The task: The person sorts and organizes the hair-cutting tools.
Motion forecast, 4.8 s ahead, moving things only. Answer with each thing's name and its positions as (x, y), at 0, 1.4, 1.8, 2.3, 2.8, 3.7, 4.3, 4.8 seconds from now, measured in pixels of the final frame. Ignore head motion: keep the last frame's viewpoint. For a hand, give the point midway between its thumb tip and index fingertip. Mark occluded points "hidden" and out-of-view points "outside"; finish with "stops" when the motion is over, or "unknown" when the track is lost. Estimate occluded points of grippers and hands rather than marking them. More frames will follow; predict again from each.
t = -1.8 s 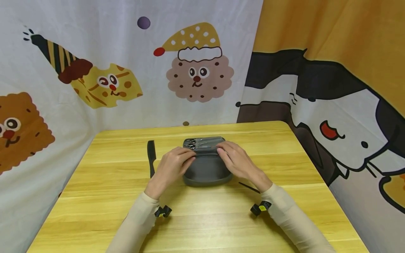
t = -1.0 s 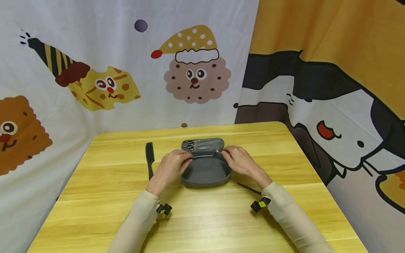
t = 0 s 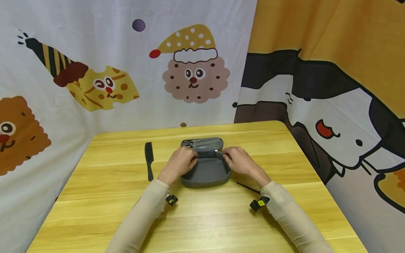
left hand: (199, 158) (199, 162) (203, 158) (197, 158) (194, 163) (193, 167) stops
right hand: (224, 157) (223, 156) (223, 156) (223, 156) (223, 157) (223, 158) (230, 161) (240, 182)

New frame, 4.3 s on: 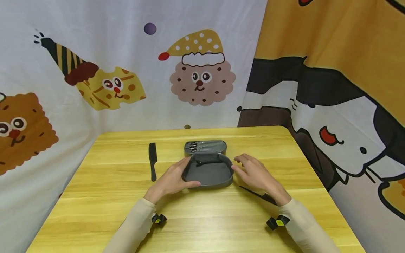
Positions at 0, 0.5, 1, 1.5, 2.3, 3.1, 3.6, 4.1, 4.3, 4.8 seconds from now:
black tail comb: (261, 196) (261, 196) (257, 194) (258, 191) (259, 189) (263, 181) (264, 170) (245, 154) (240, 150) (233, 147)
right hand: (234, 164) (244, 185) (249, 191) (252, 189) (253, 189) (256, 175) (254, 157) (243, 140) (241, 134) (235, 131)

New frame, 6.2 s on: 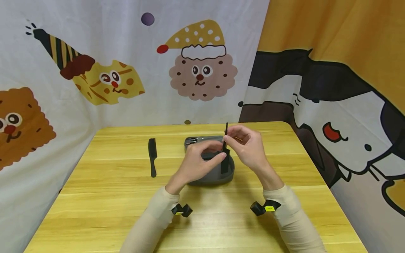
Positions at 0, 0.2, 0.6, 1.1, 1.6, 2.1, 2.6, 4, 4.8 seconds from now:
black tail comb: (225, 149) (224, 149) (223, 150) (219, 149) (211, 143) (201, 139) (200, 136) (204, 135) (215, 134)
left hand: (226, 152) (225, 152) (224, 152) (221, 150) (212, 145) (203, 140) (200, 139) (201, 138) (189, 131)
right hand: (226, 135) (225, 136) (224, 138) (225, 135) (222, 135) (209, 146) (205, 154) (210, 154) (220, 142)

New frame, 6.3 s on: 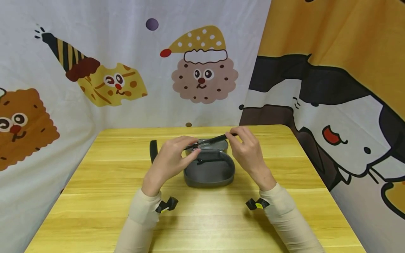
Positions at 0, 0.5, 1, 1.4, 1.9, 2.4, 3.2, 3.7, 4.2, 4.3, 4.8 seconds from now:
black tail comb: (210, 141) (207, 144) (205, 145) (204, 143) (202, 141) (203, 144) (204, 147) (204, 149) (204, 152) (204, 154) (204, 160)
left hand: (201, 147) (200, 150) (197, 150) (193, 149) (190, 147) (190, 149) (191, 153) (191, 153) (192, 156) (191, 158) (191, 162)
right hand: (229, 135) (227, 136) (225, 138) (223, 139) (229, 130) (231, 131) (228, 141) (225, 145) (226, 149) stops

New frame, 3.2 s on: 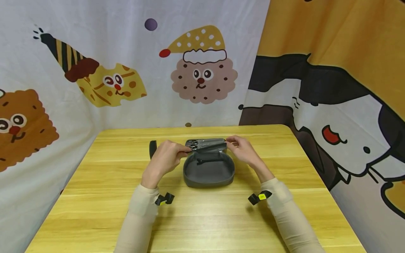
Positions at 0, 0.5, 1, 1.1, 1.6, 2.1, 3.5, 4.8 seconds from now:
black tail comb: (203, 148) (203, 149) (203, 153) (203, 154) (204, 161) (203, 164) (207, 166) (207, 166)
left hand: (190, 153) (191, 154) (191, 157) (191, 158) (191, 162) (191, 165) (200, 164) (200, 166)
right hand: (227, 141) (225, 145) (226, 149) stops

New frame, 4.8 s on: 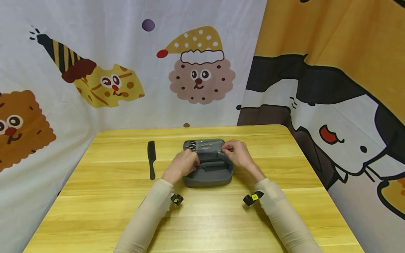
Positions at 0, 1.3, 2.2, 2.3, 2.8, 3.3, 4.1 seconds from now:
left hand: (198, 166) (195, 166) (200, 166) (200, 166) (197, 161) (187, 151) (170, 145)

